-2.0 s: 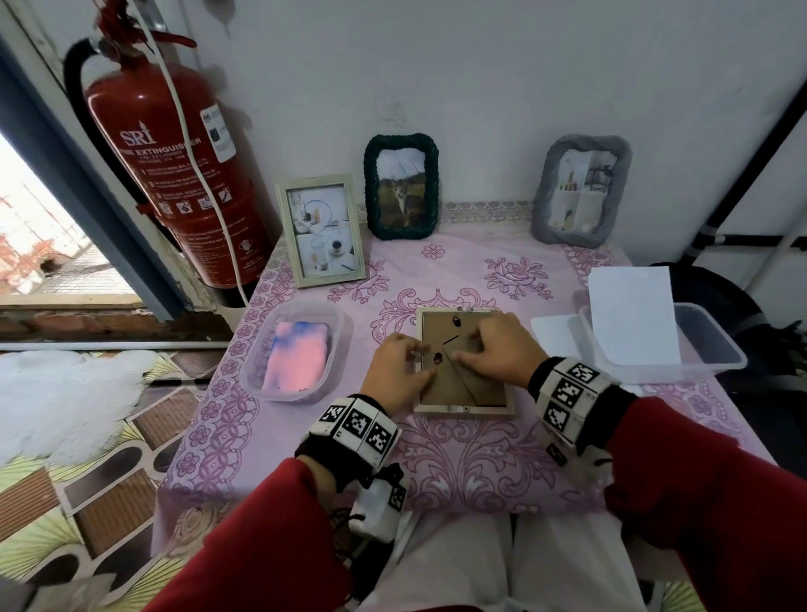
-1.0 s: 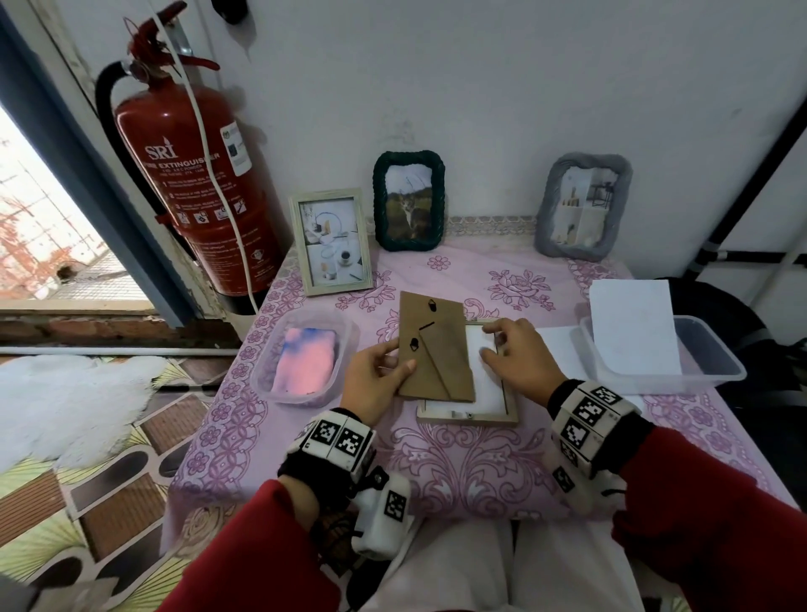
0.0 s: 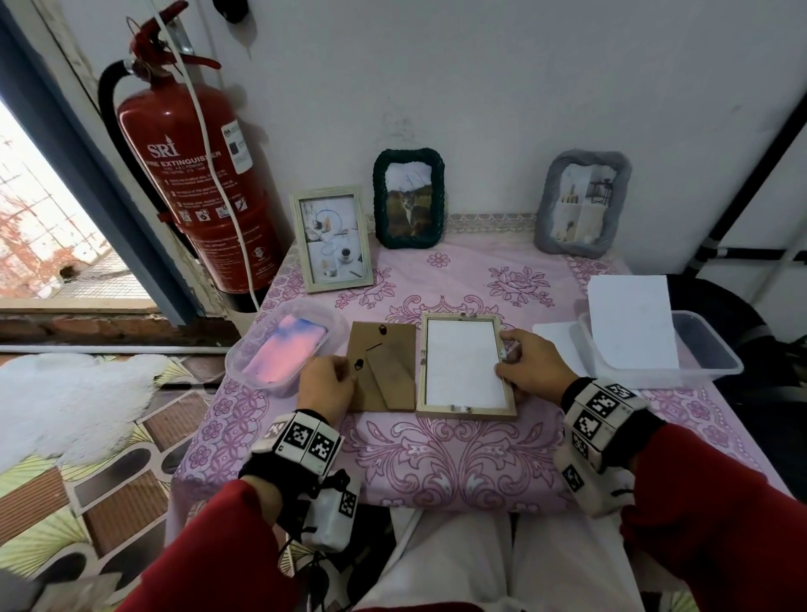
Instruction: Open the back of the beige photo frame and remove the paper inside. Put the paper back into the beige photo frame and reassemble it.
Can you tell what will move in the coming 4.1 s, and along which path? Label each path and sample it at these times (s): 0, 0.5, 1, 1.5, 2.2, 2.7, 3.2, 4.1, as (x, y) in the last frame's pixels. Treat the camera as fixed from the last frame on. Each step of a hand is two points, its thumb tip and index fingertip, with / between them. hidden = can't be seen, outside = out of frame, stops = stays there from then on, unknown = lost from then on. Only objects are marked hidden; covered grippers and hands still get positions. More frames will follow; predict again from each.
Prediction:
white rectangular paper insert: (464, 363) (464, 363) (464, 363) (464, 363) (469, 360) (466, 360) (468, 356) (528, 345)
left hand: (349, 370)/(347, 359) (399, 389)/(389, 352) (458, 385)/(443, 325) (442, 404)/(442, 323) (446, 401)/(445, 337) (440, 395)/(445, 335) (446, 348)/(426, 313) (493, 341)/(495, 327)
right hand: (501, 364)/(501, 333) (502, 364)/(499, 339) (500, 365)/(498, 345) (496, 367)/(497, 339) (491, 369)/(494, 331) (491, 369)/(489, 343) (490, 370)/(487, 343) (620, 388)/(609, 354)

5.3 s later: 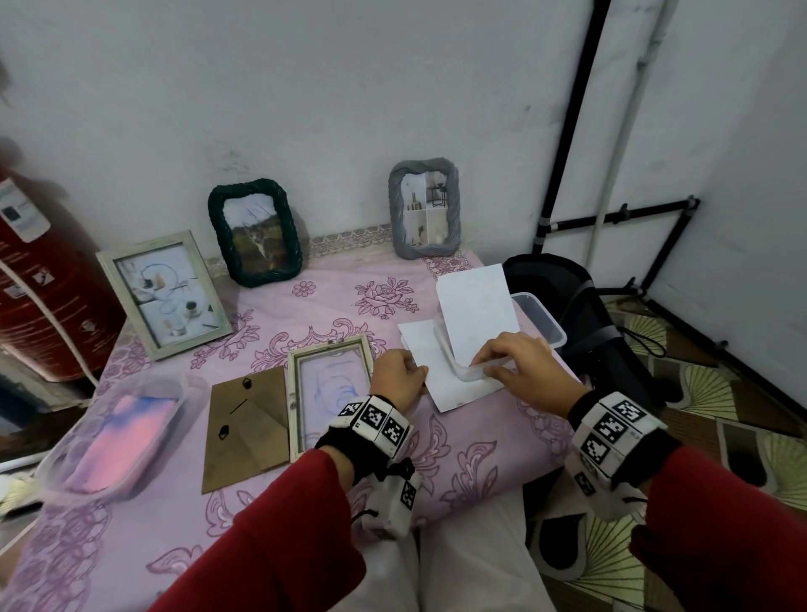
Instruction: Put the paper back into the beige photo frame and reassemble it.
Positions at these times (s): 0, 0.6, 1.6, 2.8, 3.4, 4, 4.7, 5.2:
white rectangular paper insert: (439, 370) (414, 347) stops
rounded-corner photo with white back: (478, 312) (474, 315) (479, 314) (481, 309) (484, 307) (452, 271) (355, 314) (334, 357)
spare white paper sheets: hidden hidden (488, 304) (490, 311) (489, 316) (472, 317) stops
left hand: (419, 369)/(422, 373) (432, 327)/(428, 316) (444, 303)/(435, 300) (447, 304)/(441, 296) (447, 317)/(443, 299) (418, 289)/(419, 282) (323, 320)/(315, 302) (323, 396)/(290, 330)
right hand: (485, 369)/(474, 369) (515, 313)/(504, 302) (509, 307)/(515, 293) (522, 291)/(519, 280) (514, 293)/(529, 271) (483, 252)/(487, 245) (388, 326)/(388, 276) (361, 370)/(361, 312)

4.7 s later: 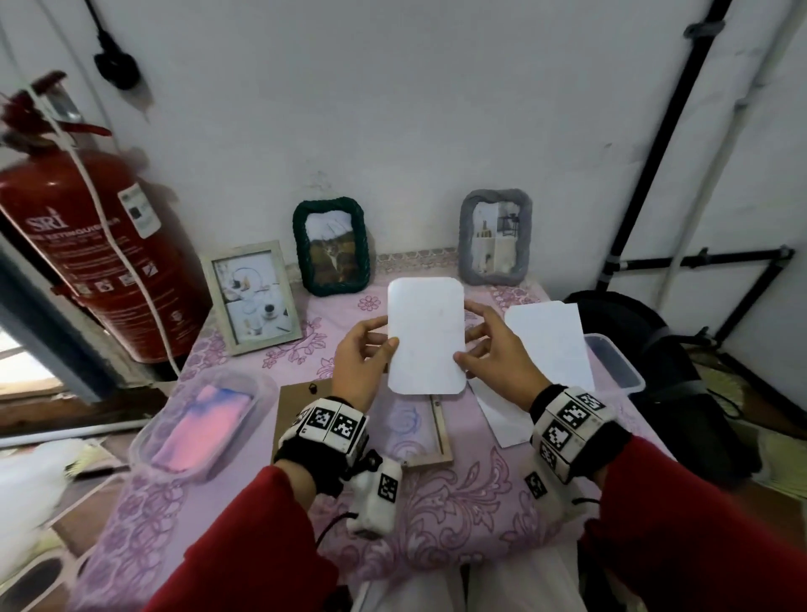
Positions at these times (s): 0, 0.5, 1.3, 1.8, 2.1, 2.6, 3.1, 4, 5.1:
beige photo frame: (414, 423) (414, 423) (414, 423) (414, 423) (414, 423) (414, 423) (385, 423) (387, 424) (392, 423)
brown backing board: (303, 410) (303, 410) (303, 410) (303, 410) (303, 410) (303, 410) (316, 429) (315, 421) (379, 404)
rounded-corner photo with white back: (426, 336) (385, 380) (379, 412) (379, 417) (380, 419) (378, 422) (385, 428) stops
left hand: (395, 338)/(389, 319) (386, 412)/(359, 343) (382, 440)/(354, 377) (381, 433)/(364, 384) (377, 414)/(366, 391) (377, 418)/(365, 392) (327, 419)/(305, 394) (297, 401)/(277, 373) (358, 395)/(346, 369)
right hand: (458, 351)/(462, 302) (425, 392)/(430, 334) (421, 422)/(424, 364) (421, 423)/(420, 379) (422, 413)/(419, 383) (430, 421)/(422, 380) (431, 424)/(421, 387) (430, 423)/(422, 388) (437, 412)/(426, 371)

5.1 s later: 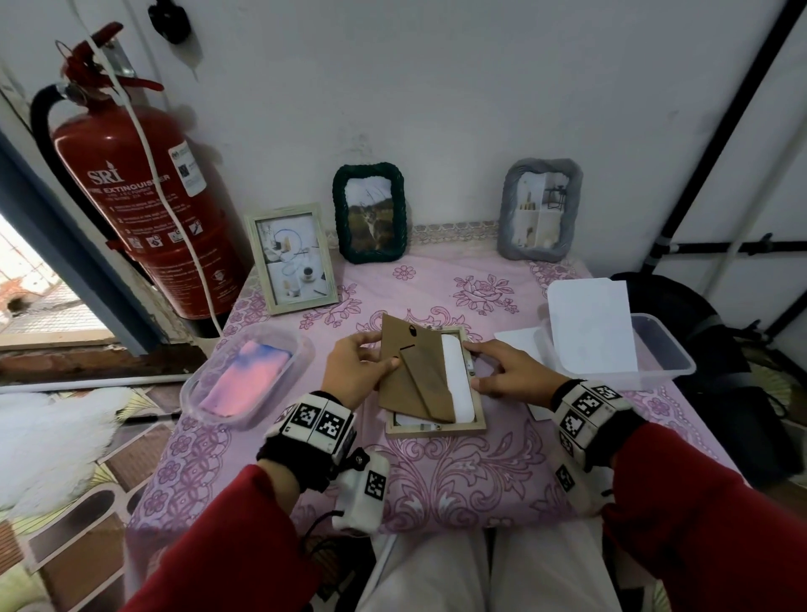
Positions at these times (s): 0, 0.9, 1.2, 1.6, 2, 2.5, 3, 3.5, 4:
brown backing board: (415, 368) (432, 378) stops
left hand: (394, 359)/(383, 334) (414, 384)/(392, 357) (414, 389)/(393, 355) (389, 368)/(392, 360) (393, 371)/(393, 359) (397, 371)/(394, 358) (400, 379)/(391, 373) (401, 377)/(396, 373) (397, 377)/(397, 374)
right hand: (472, 381)/(462, 341) (472, 382)/(464, 342) (471, 383)/(463, 344) (471, 357)/(464, 346) (469, 360)/(465, 346) (468, 363)/(470, 352) (463, 366)/(466, 346) (467, 365)/(458, 349) (468, 372)/(453, 359)

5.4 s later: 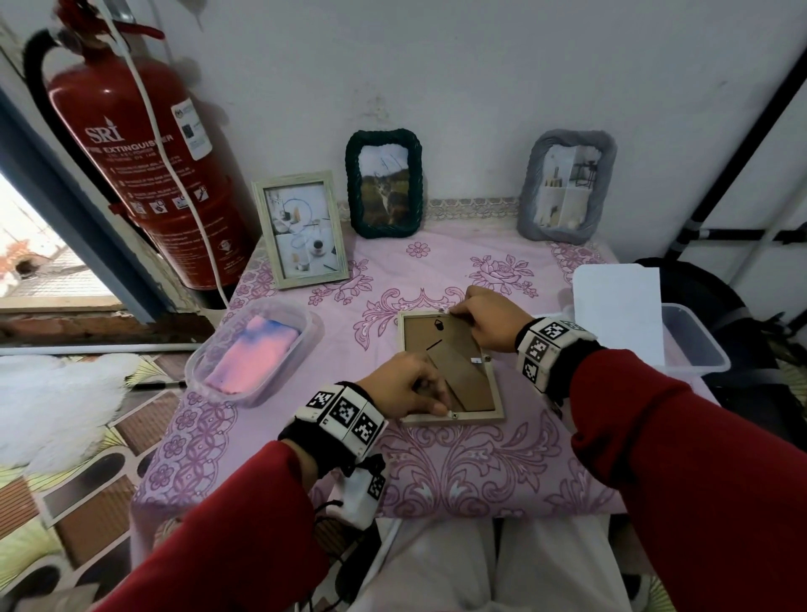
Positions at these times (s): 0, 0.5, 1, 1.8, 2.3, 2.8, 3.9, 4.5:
beige photo frame: (449, 366) (450, 366) (449, 366) (448, 365) (449, 363) (464, 339) (459, 283) (433, 329)
brown backing board: (448, 363) (449, 363) (447, 364) (446, 364) (448, 360) (468, 344) hidden hidden
rounded-corner photo with white back: hidden hidden hidden hidden hidden hidden (458, 283) (432, 329)
left hand: (445, 411)/(449, 402) (450, 402)/(443, 399) (449, 432)/(450, 400) (411, 357)/(398, 336) (410, 370)/(401, 371) (439, 344)/(431, 316) (422, 288)/(404, 248) (399, 327)/(385, 292)
right hand: (475, 323)/(455, 317) (479, 328)/(458, 315) (477, 328)/(455, 318) (476, 344)/(455, 330) (465, 355)/(445, 347) (456, 300)/(446, 287) (502, 244)/(509, 230) (462, 340)/(479, 287)

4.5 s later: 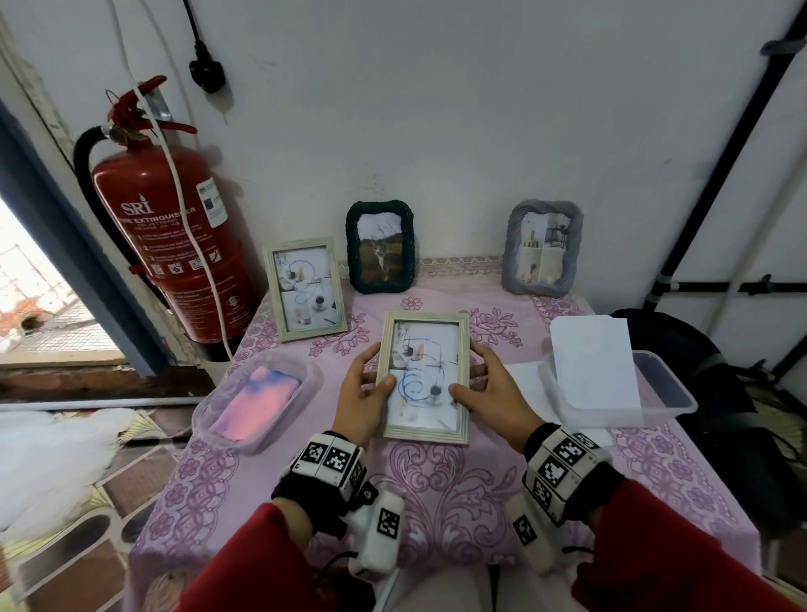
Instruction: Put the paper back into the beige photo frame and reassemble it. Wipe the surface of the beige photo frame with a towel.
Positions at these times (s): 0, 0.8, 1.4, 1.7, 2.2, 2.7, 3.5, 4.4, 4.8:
beige photo frame: (425, 376) (422, 406) stops
rounded-corner photo with white back: (424, 376) (421, 405) (421, 405) (421, 406) (421, 406) (422, 406) (446, 416) (422, 387) (423, 415)
pink and blue towel: (253, 405) (253, 405) (253, 405) (264, 399) (261, 392) (353, 350) (417, 397) (405, 407) (409, 375)
left hand: (393, 375)/(381, 343) (394, 410)/(377, 379) (286, 373)/(290, 365) (270, 420)/(272, 393) (251, 389)/(263, 375) (352, 351)/(357, 330) (407, 402)/(396, 360) (399, 448)/(401, 367) (401, 447)/(405, 365)
right hand: (451, 386)/(465, 337) (447, 411)/(457, 374) (446, 413)/(458, 375) (446, 412)/(457, 375) (446, 411)/(457, 374) (446, 412)/(456, 373) (454, 392)/(460, 360) (420, 431)/(410, 430) (430, 394)/(415, 391)

